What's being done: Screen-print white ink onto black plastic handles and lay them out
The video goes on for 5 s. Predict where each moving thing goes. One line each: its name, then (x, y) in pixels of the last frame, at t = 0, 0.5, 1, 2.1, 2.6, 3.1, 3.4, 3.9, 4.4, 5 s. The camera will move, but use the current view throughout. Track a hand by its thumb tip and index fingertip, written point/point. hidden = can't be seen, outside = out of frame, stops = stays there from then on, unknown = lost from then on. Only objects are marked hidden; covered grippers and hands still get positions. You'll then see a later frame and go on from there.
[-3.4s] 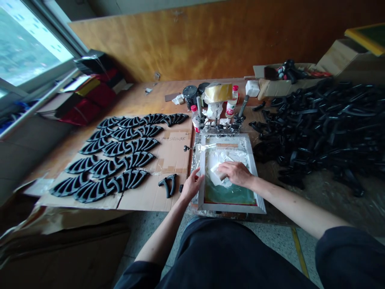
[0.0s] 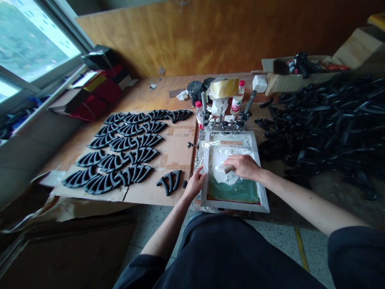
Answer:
aluminium screen-printing frame: (233, 170) (237, 173) (274, 123) (274, 123) (261, 119) (237, 172) (232, 170) (232, 170) (235, 173) (250, 129)
small ink squeegee: (229, 168) (227, 110) (227, 110) (227, 110) (227, 110) (227, 110) (224, 147) (230, 169) (224, 145) (224, 115)
black plastic handle: hidden hidden (228, 169) (156, 187) stops
black plastic handle: hidden hidden hidden hidden (219, 170) hidden hidden hidden hidden (227, 169)
left hand: (206, 174)/(204, 167) (201, 165)/(203, 160) (193, 139)/(203, 136) (163, 187)/(160, 194) (189, 129)/(202, 128) (202, 173)/(204, 166) (206, 176)/(203, 168) (206, 176)/(204, 170) (205, 172)/(203, 166) (214, 157)/(220, 160)
right hand: (233, 170)/(226, 171) (233, 138)/(231, 124) (236, 164)/(239, 164) (270, 160)/(269, 157) (226, 172)/(220, 168) (263, 148)/(263, 147) (225, 151)/(225, 143) (235, 171)/(227, 174) (224, 147)/(220, 135) (232, 166)/(233, 169)

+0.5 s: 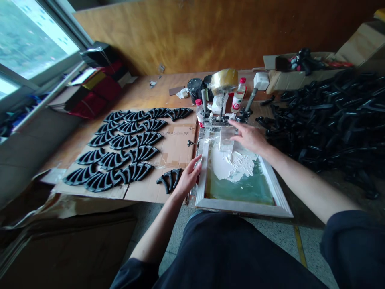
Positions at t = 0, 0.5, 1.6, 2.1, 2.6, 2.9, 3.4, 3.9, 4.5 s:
aluminium screen-printing frame: (237, 171) (275, 121) (275, 121) (262, 117) (237, 170) (232, 169) (232, 169) (235, 171) (251, 127)
small ink squeegee: (227, 140) (227, 140) (227, 140) (227, 140) (227, 140) (225, 145) (231, 168) (224, 143) (225, 113)
black plastic handle: hidden (228, 168) (156, 185) stops
black plastic handle: hidden hidden hidden (219, 168) hidden hidden hidden hidden (227, 167)
left hand: (201, 163)/(203, 158) (193, 137)/(204, 134) (163, 185)/(160, 192) (189, 126)/(202, 125) (202, 171)/(204, 164) (206, 174)/(203, 166) (206, 174)/(204, 169) (205, 171)/(203, 164) (214, 155)/(220, 158)
right hand: (234, 136)/(232, 121) (236, 163)/(239, 162) (271, 159)/(270, 156) (226, 170)/(220, 166) (264, 147)/(263, 145) (226, 150)/(225, 142) (235, 169)/(227, 172) (225, 145)/(221, 133) (232, 164)/(233, 168)

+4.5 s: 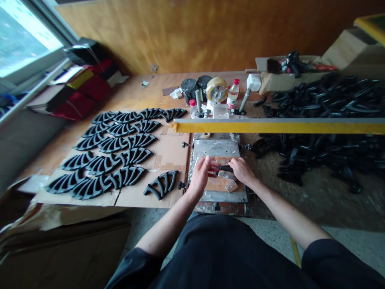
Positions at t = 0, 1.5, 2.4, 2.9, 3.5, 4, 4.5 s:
aluminium screen-printing frame: (277, 126) (277, 126) (277, 126) (277, 126) (277, 126) (277, 126) (241, 167)
black plastic handle: (173, 179) (173, 179) (174, 175) (167, 140) (179, 124) stops
black plastic handle: (167, 181) (167, 181) (167, 177) (161, 141) (175, 125) stops
black plastic handle: (160, 185) (160, 185) (160, 180) (153, 143) (170, 124) stops
black plastic handle: (152, 190) (152, 190) (150, 184) (144, 145) (163, 125) stops
black plastic handle: (223, 169) (147, 192) (145, 191) (140, 150) (159, 127) stops
black plastic handle: hidden (238, 155) (221, 168) (220, 169) (218, 171) (216, 172) hidden
left hand: (209, 157)/(215, 160) (155, 189)/(153, 199) (173, 189)/(168, 182) (164, 152)/(161, 147) (176, 132)/(171, 126) (185, 130)/(189, 131) (195, 154)/(201, 154)
right hand: (227, 165)/(228, 168) (235, 163)/(232, 155) (172, 187)/(173, 186) (163, 155)/(162, 149) (183, 144)/(182, 141) (209, 174)/(206, 163) unknown

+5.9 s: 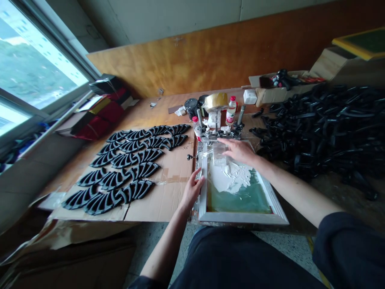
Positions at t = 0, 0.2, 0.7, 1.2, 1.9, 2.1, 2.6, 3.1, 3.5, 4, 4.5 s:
aluminium screen-printing frame: (237, 181) (241, 165) (257, 138) (257, 138) (257, 138) (257, 138) (257, 138) (243, 167) (232, 180) stops
small ink squeegee: (220, 154) (220, 154) (220, 154) (220, 154) (220, 154) (220, 154) (220, 154) (220, 154) (220, 155) (229, 180) (220, 158)
black plastic handle: hidden hidden (211, 188) (178, 183) (181, 185) stops
black plastic handle: hidden hidden hidden hidden hidden (263, 172) (224, 178) hidden hidden hidden hidden
left hand: (203, 177)/(202, 171) (190, 155)/(201, 157) (222, 184)/(228, 188) (183, 184)/(183, 188) unknown
right hand: (226, 151)/(221, 139) (255, 137)/(253, 138) (222, 186)/(222, 186) (320, 167)/(317, 167) (280, 161)/(283, 159) (260, 166)/(259, 158) (231, 182)/(226, 179) (239, 172)/(238, 173) (224, 158)/(223, 149) (233, 182)/(228, 185) (221, 163)/(216, 154)

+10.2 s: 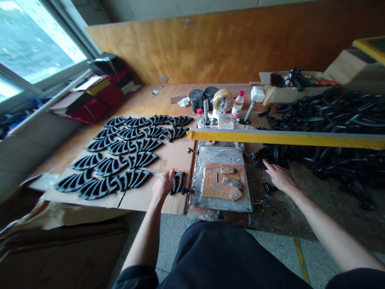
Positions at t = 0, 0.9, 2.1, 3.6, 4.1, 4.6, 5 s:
aluminium screen-printing frame: (283, 137) (238, 180) (233, 178) (276, 137) (275, 136) (235, 178) (231, 177)
small ink squeegee: (226, 122) (226, 122) (229, 172) (226, 121) (226, 121) (226, 121) (223, 156)
black plastic handle: (261, 164) hidden hidden hidden hidden (163, 188) (163, 188)
black plastic handle: hidden hidden hidden (258, 163) (222, 176) hidden hidden
left hand: (174, 171)/(175, 178) (203, 172)/(205, 167) (206, 177)/(203, 171) unknown

